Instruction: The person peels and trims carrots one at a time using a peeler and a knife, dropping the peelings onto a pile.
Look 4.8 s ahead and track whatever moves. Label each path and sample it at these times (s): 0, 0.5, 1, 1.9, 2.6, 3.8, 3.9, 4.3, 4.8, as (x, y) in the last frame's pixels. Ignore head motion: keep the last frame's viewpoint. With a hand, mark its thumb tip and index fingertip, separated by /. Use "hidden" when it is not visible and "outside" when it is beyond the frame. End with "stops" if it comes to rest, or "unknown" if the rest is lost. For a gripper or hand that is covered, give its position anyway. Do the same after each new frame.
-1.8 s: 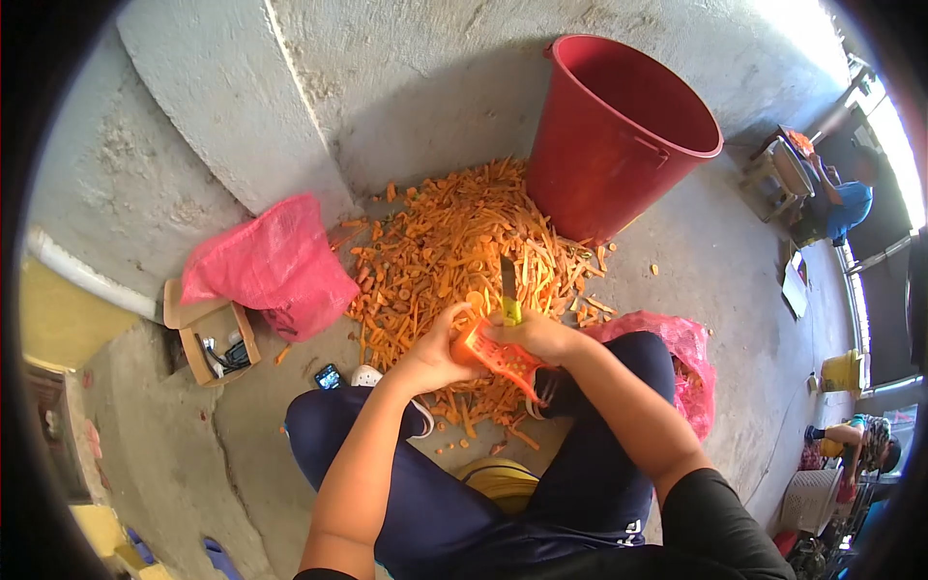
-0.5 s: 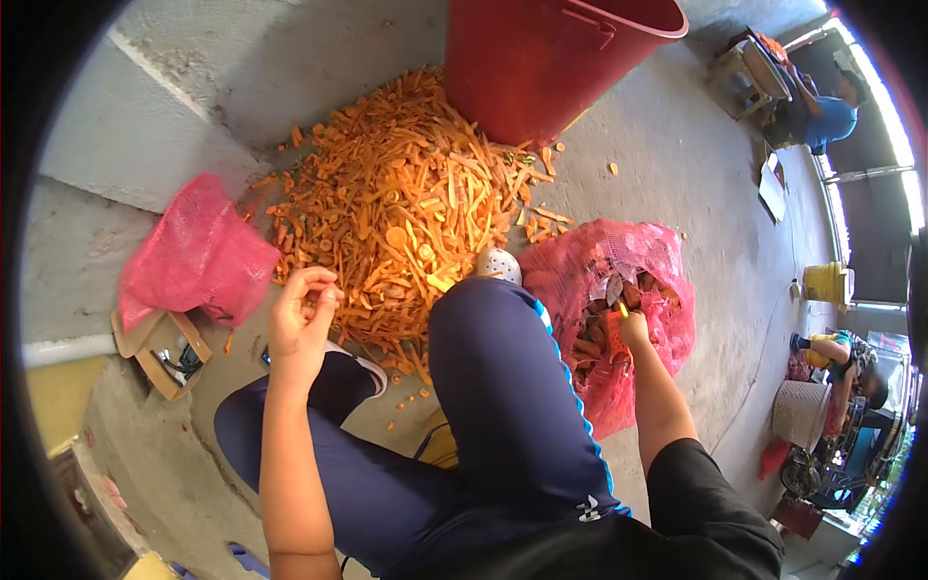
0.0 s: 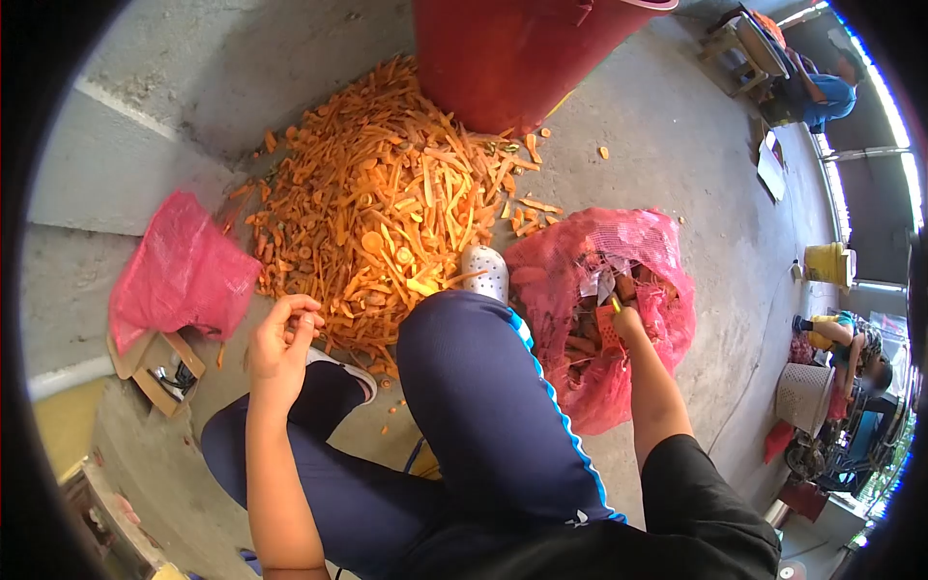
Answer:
orange plastic peeler: (608, 328) (618, 307) (362, 410) (292, 240) (259, 250) (300, 164) (237, 284) (243, 329) (302, 158)
knife with yellow handle: (615, 302) (674, 308) (396, 274) (321, 144) (291, 154) (348, 97) (262, 204) (251, 273) (362, 82)
large carrot: hidden (619, 275) (308, 356) (226, 343) (265, 333) (286, 351) (276, 353) (301, 373) (296, 369)
left hand: (311, 316)/(316, 307) (311, 320)/(316, 313) (273, 335)/(335, 307) (189, 333)/(229, 303) (228, 315)/(264, 296) (251, 325)/(295, 320) (242, 321)/(279, 309) (252, 315)/(282, 303) (259, 335)/(301, 330)
right hand: (612, 314)/(618, 316) (641, 293)/(631, 283) (323, 331)/(318, 334) (276, 186)/(291, 216) (251, 190)/(268, 224) (308, 121)/(313, 157) (224, 238)/(248, 260) (220, 289)/(256, 296) (311, 104)/(322, 139)

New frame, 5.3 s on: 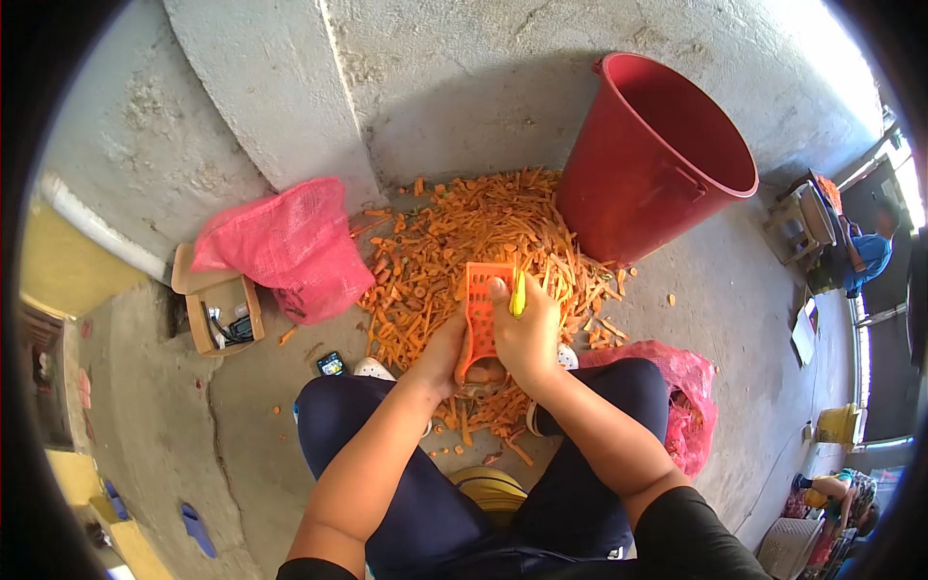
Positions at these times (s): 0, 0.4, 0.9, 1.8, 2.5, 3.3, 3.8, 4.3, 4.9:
orange plastic peeler: (484, 313) (552, 237) (498, 308) (525, 270) (484, 314) (521, 281) (504, 293) (486, 322) (566, 235)
knife with yellow handle: (519, 284) (593, 220) (552, 273) (581, 243) (519, 283) (574, 253) (542, 267) (525, 296) (613, 218)
large carrot: (483, 365) (494, 351) (470, 339) (469, 339) (479, 366) (475, 346) (482, 365) (474, 367) (492, 360)
left hand: (465, 301)/(499, 312) (480, 313)/(512, 335) (460, 304)/(494, 310) (478, 312)/(488, 316) (471, 310)/(500, 317) (462, 313)/(492, 323) (475, 319)/(506, 330) (460, 311)/(491, 315) (481, 327)/(505, 340)
right hand: (495, 284)/(503, 293) (572, 212)/(573, 231) (511, 271)/(509, 290) (543, 240)/(535, 256) (496, 284)/(509, 293) (536, 256)/(532, 272) (517, 262)/(529, 269) (497, 288)/(506, 304) (583, 211)/(577, 233)

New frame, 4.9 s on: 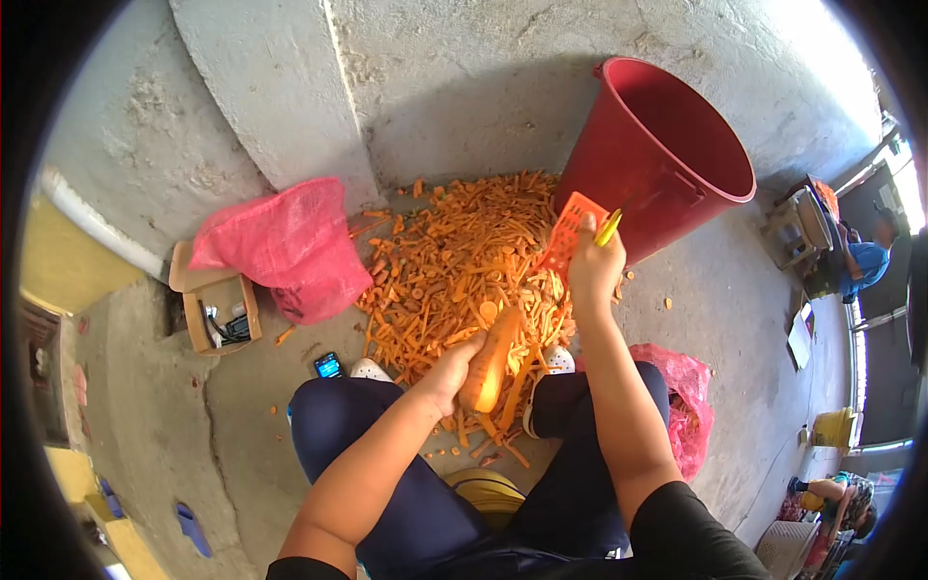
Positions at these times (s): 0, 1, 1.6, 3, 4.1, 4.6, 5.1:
orange plastic peeler: (567, 238) (535, 281) (565, 245) (530, 291) (543, 269) (520, 296) (578, 248)
knife with yellow handle: (613, 222) (592, 255) (602, 226) (580, 259) (590, 250) (565, 268) (620, 230)
large carrot: (492, 361) (483, 357) (500, 382) (483, 367) (490, 376) stops
left hand: (481, 329)/(504, 342) (475, 321)/(508, 334) (493, 340)/(521, 368) (476, 323)/(508, 341) (488, 332)/(513, 358) (485, 328)/(512, 346) (493, 343)/(508, 353)
right hand: (584, 214)/(578, 236) (553, 255)/(551, 275) (580, 222)/(582, 235) (548, 260)/(542, 277) (562, 242)/(556, 261) (536, 266)/(534, 283) (598, 222)/(593, 237)

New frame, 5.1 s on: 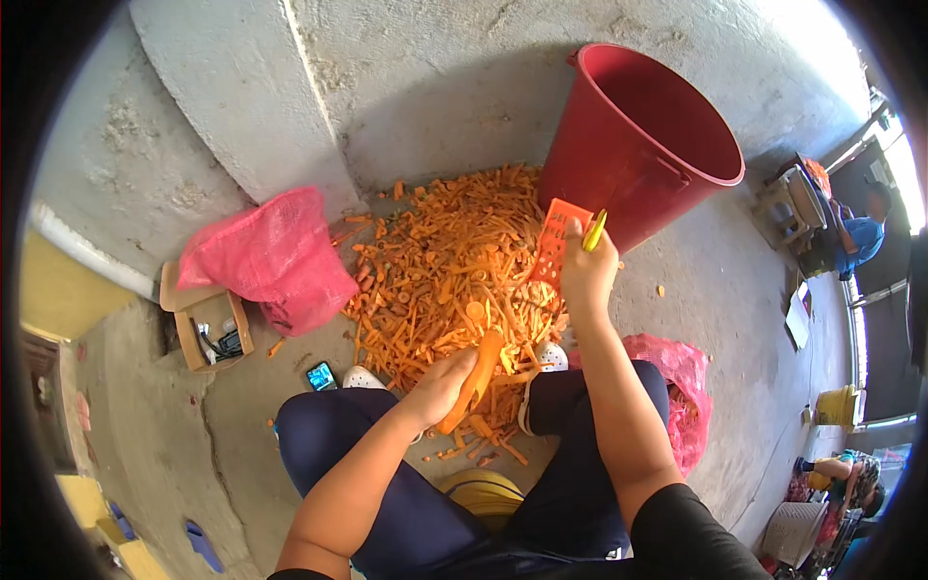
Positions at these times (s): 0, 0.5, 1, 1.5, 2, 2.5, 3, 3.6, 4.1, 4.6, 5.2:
orange plastic peeler: (554, 246) (537, 258) (512, 358) (506, 367) (478, 361) (480, 376) (512, 365) (508, 408) (522, 366) (488, 360) (491, 350)
knife with yellow handle: (597, 225) (579, 238) (487, 319) (483, 337) (469, 336) (480, 304) (476, 317) (457, 368) (503, 301) (474, 300) (473, 292)
large carrot: (471, 381) (478, 373) (430, 328) (447, 349) (501, 403) (418, 326) (413, 340) (417, 368) (397, 329) (398, 316) (432, 325)
left hand: (470, 350)/(489, 359) (496, 372)/(492, 366) (445, 338)/(433, 317) (462, 366)/(452, 342) (513, 424)/(506, 392) (399, 299)/(416, 298) (397, 306)/(429, 306) (420, 327)/(441, 344) (383, 299)/(402, 295) (377, 308)/(377, 296) (442, 358)/(434, 333)
right hand: (573, 218)/(570, 234) (554, 234)/(556, 247) (494, 334)/(498, 327) (499, 344)/(499, 341) (482, 351)/(488, 349) (459, 327)/(456, 340) (475, 330)/(478, 318) (465, 369)/(466, 397) (498, 318)/(495, 323) (466, 321)/(440, 325) (470, 311)/(464, 296)

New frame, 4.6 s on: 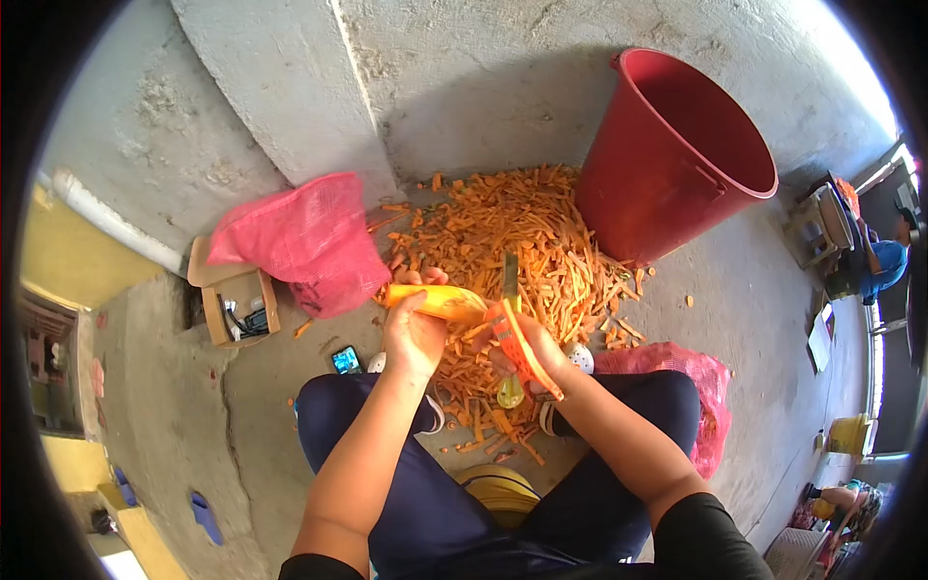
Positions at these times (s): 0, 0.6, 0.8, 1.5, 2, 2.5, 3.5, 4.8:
orange plastic peeler: (522, 352) (525, 343) (505, 358) (490, 356) (493, 345) (498, 346) (538, 298) (551, 327)
knife with yellow handle: (512, 291) (511, 284) (485, 314) (481, 327) (490, 320) (491, 321) (537, 272) (544, 287)
large carrot: (436, 302) (468, 314) (464, 308) (468, 306) (470, 310) (472, 308) (473, 309) (495, 317)
left hand: (416, 292)/(417, 280) (475, 347)/(469, 322) (477, 334)/(473, 315) (468, 338)/(461, 335) (468, 343)/(454, 329) (479, 337)/(473, 337) (480, 332)/(459, 326) (495, 349)/(478, 330)
right hand: (503, 312)/(476, 314) (508, 303)/(502, 288) (498, 331)/(516, 331) (492, 343)/(512, 341) (507, 328)/(513, 330) (507, 329)/(517, 327) (540, 286)/(556, 294) (547, 300)/(559, 309)

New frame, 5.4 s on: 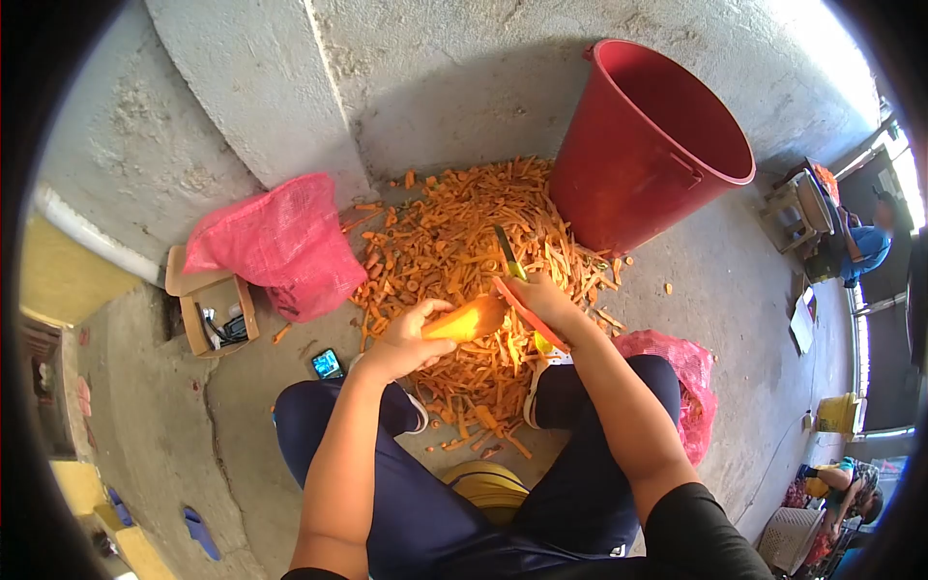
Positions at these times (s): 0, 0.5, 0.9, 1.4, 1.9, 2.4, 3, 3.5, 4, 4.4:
orange plastic peeler: (531, 316) (493, 312) (468, 273) (489, 252) (496, 253) (576, 208) (515, 248) (515, 254) (506, 247) (516, 244)
knife with yellow handle: (512, 261) (510, 252) (509, 222) (531, 214) (548, 214) (622, 188) (560, 203) stops
large carrot: (465, 320) (428, 315) (439, 310) (455, 332) (460, 347) (461, 352) (453, 332) stops
left hand: (456, 342)/(455, 326) (401, 280)/(433, 288) (428, 278)/(457, 273) (442, 283)/(475, 292) (454, 298)/(488, 313) (459, 315)/(485, 337) (465, 304)/(465, 308) (425, 280)/(457, 312) (437, 282)/(473, 312) (437, 287)/(462, 296)
right hand: (510, 282)/(502, 293) (491, 267)/(490, 295) (474, 236)/(476, 242) (505, 214)/(517, 215) (510, 217)/(515, 221) (598, 184)/(598, 196) (530, 210)/(536, 227) (529, 214)/(535, 229) (526, 213)/(533, 231) (532, 209)/(543, 223)

